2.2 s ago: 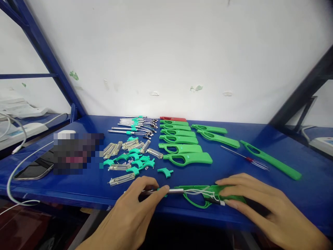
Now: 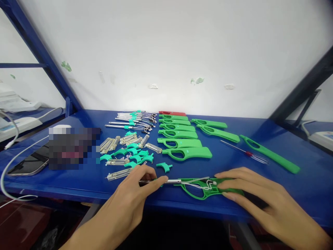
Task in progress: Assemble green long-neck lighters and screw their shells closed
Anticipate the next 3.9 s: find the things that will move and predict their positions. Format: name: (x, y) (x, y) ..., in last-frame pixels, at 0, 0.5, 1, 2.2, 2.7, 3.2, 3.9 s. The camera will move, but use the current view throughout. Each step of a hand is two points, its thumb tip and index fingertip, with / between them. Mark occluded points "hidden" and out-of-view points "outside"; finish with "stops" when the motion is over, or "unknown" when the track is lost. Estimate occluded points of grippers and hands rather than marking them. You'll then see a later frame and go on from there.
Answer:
left hand: (137, 185)/(170, 180) (134, 189)/(169, 179) (138, 186)/(169, 177) (150, 184)/(167, 179) stops
right hand: (225, 193)/(216, 189) (226, 194)/(215, 187) (225, 195)/(216, 186) (224, 192)/(211, 181) (223, 193)/(214, 181) (221, 193)/(210, 178) (213, 187)/(210, 184)

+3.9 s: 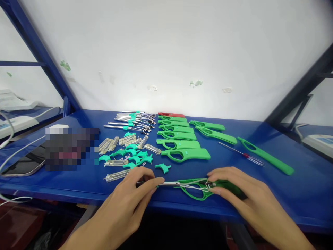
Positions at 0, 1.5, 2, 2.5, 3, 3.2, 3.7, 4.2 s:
left hand: (148, 185)/(165, 180) (148, 186)/(166, 179) (149, 186)/(167, 178) (141, 187)/(165, 181) (152, 188)/(166, 181) (154, 187)/(166, 182) (154, 188)/(168, 184) (150, 187)/(166, 182)
right hand: (211, 188)/(208, 185) (210, 190)/(210, 188) (213, 191)/(213, 190) (215, 190)/(212, 185) (217, 191)/(215, 188) (216, 190)/(214, 189) (216, 189)/(213, 188) (215, 187)/(212, 186)

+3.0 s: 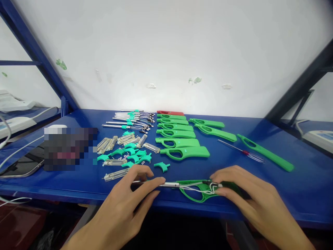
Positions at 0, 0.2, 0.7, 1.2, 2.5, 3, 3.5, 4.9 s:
left hand: (151, 187)/(165, 180) (153, 186)/(165, 181) (153, 187)/(166, 183) (149, 186)/(165, 181) (151, 186)/(166, 181) (151, 185)/(168, 180) (153, 185)/(172, 181) (177, 181)/(191, 186)
right hand: (216, 189)/(214, 186) (216, 188)/(213, 187) (215, 187)/(213, 186) (214, 185)/(211, 184) (214, 187)/(208, 189) stops

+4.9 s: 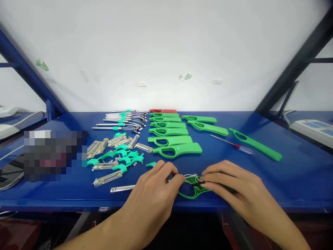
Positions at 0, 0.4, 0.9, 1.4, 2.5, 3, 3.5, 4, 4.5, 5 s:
teal plastic trigger: (152, 165) (152, 165) (152, 165) (152, 165) (152, 165) (152, 165) (152, 165) (152, 165) (156, 165) (181, 181)
left hand: (169, 180)/(183, 184) (174, 181)/(181, 186) (168, 177)/(178, 187) (175, 179)/(185, 182) (170, 181)/(180, 185) (173, 180)/(183, 185) (170, 178)/(186, 174) (174, 179)/(187, 171) (147, 160)/(152, 158) (155, 176)/(174, 174)

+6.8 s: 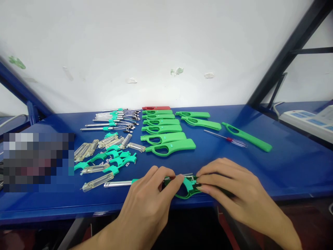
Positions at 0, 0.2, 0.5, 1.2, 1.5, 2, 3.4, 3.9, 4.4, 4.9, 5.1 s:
metal lighter neck tube with wires: (130, 183) (130, 183) (130, 183) (131, 184) (132, 184) (133, 183) (145, 180) stops
left hand: (161, 182)/(184, 177) (160, 182)/(184, 176) (160, 182)/(184, 176) (184, 190)/(186, 181) (186, 190)/(187, 181) (186, 189)/(187, 182) (185, 189)/(186, 183) (182, 188)/(186, 182) stops
right hand: (201, 184)/(198, 185) (200, 184)/(198, 187) (201, 185)/(197, 188) (199, 188)/(199, 190) (200, 188)/(199, 190) (199, 188)/(199, 190) (199, 192)/(203, 195) (199, 188)/(201, 192) stops

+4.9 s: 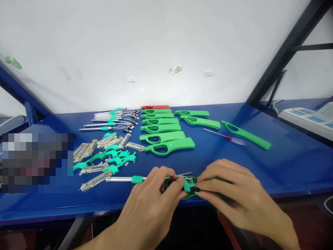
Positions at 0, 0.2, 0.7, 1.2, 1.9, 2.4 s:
right hand: (199, 191)/(200, 193) (199, 189)/(200, 192) (199, 189)/(201, 193) (201, 189)/(201, 196) (202, 189)/(193, 187) (202, 190)/(191, 187)

